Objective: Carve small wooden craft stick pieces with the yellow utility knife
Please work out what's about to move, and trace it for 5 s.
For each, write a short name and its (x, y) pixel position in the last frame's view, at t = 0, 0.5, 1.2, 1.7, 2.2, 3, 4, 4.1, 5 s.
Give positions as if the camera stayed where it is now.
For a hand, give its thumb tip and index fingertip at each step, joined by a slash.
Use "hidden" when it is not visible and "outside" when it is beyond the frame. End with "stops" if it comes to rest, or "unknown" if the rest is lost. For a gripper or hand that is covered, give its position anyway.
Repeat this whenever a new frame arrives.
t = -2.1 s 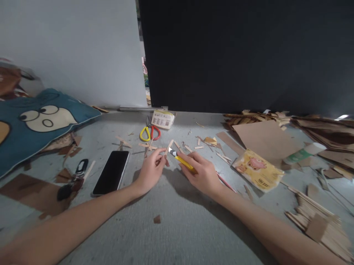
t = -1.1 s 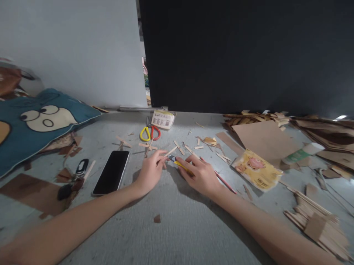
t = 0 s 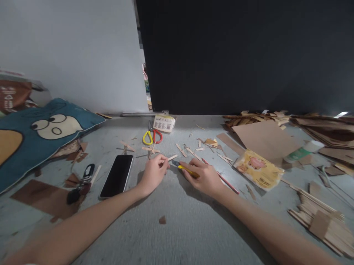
yellow utility knife: (185, 169) (185, 169) (186, 170) (190, 165) (193, 162) (188, 168) (187, 167) (187, 167) (184, 175)
small wooden craft stick piece: (170, 159) (172, 160) (174, 161) (169, 158) (164, 147) (169, 151) (173, 152) stops
left hand: (168, 160)/(167, 166) (169, 162)/(170, 167) (170, 161)/(170, 166) (167, 158)/(166, 165) (166, 153)/(163, 156) (172, 159)/(170, 161) (171, 161)/(171, 168) stops
right hand: (184, 168)/(179, 164) (184, 170)/(178, 165) (185, 170)/(179, 164) (190, 164)/(185, 159) (192, 164)/(185, 156) (190, 170)/(181, 162) unknown

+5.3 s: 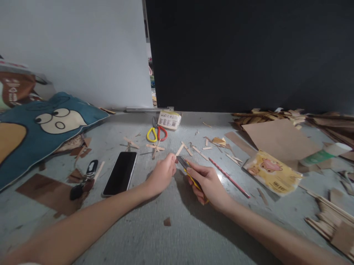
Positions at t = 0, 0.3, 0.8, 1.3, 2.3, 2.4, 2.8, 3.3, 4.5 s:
yellow utility knife: (191, 175) (193, 172) (189, 169) (186, 170) (189, 177) (188, 177) (191, 172) hidden (200, 159)
left hand: (175, 159)/(174, 167) (174, 154)/(174, 166) (175, 158)/(176, 164) (170, 165)/(174, 166) (173, 158)/(172, 167) (173, 158)/(172, 167) (171, 154)/(173, 163) (173, 156)/(175, 162) (178, 159)/(180, 165)
right hand: (185, 168)/(178, 164) (187, 165)/(181, 160) (186, 169)/(181, 160) (182, 172)/(179, 162) (183, 168)/(181, 171) (183, 168)/(182, 170) (187, 164)/(182, 160) unknown

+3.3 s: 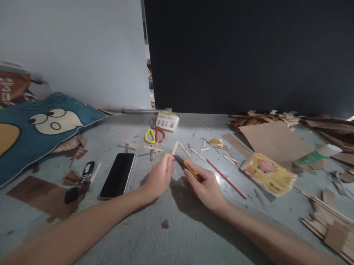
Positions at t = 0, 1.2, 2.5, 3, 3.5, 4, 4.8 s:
yellow utility knife: hidden (198, 161) (196, 163) (196, 168) (192, 166) (189, 165) (198, 158)
small wooden craft stick piece: (174, 149) (178, 152) (184, 164) (184, 164) (182, 165) (181, 166) (178, 155)
left hand: (171, 158)/(173, 164) (176, 161)/(178, 166) (182, 171)/(182, 177) (183, 168)/(184, 174) (183, 169)/(185, 173) (181, 167)/(184, 173) (174, 159)/(172, 161)

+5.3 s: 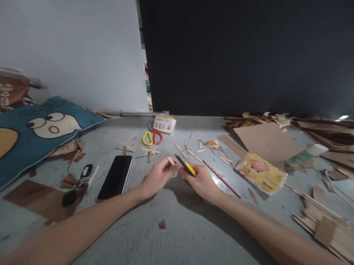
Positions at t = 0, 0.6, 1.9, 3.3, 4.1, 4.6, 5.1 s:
small wooden craft stick piece: (171, 161) (163, 151) (170, 152) (183, 175) (181, 181) stops
left hand: (179, 163)/(178, 167) (168, 155)/(170, 160) (169, 159)/(168, 168) (183, 177)/(180, 190) (119, 177)/(108, 173) (119, 178)/(108, 175) (115, 172)/(106, 173)
right hand: (177, 169)/(185, 179) (187, 166)/(184, 157) (185, 172)/(177, 159) (182, 167)/(185, 172) (179, 168)/(188, 176) stops

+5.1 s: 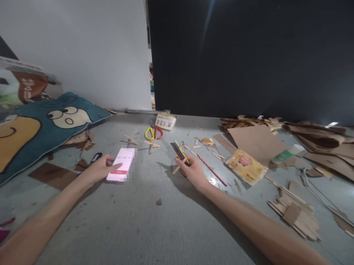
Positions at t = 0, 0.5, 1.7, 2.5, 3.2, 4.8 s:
small wooden craft stick piece: (176, 169) (181, 165) (173, 146) (167, 141) (169, 141) (135, 137)
left hand: (121, 160)/(113, 160) (178, 168)/(177, 173) (175, 153)/(174, 150) (170, 146)/(167, 145) (170, 147)/(170, 145) (139, 145)/(135, 147)
right hand: (175, 158)/(183, 166) (181, 155)/(185, 163) (185, 152)/(183, 151) (181, 160)/(176, 149) (182, 158)/(176, 149) (182, 157)/(179, 150)

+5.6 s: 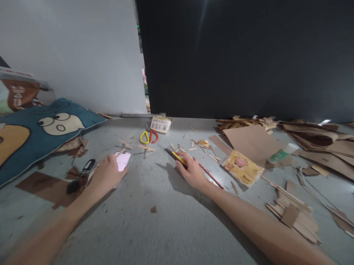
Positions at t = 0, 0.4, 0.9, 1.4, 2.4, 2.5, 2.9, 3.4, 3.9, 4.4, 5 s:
yellow utility knife: (178, 157) (179, 154) (181, 157) (176, 161) (174, 167) (173, 167) (175, 163) (175, 165) (175, 165) (177, 161) (176, 163)
small wooden craft stick piece: (121, 152) (129, 143) (160, 145) (165, 146) stops
left hand: (124, 165)/(114, 161) (130, 149)/(127, 152) (166, 148)/(166, 152) (168, 151)/(166, 159) (168, 153)/(166, 161) (167, 152)/(165, 160) (167, 149)/(164, 159) (168, 152)/(166, 160) (167, 150)/(167, 158) (168, 150)/(167, 160) (166, 154)/(166, 161)

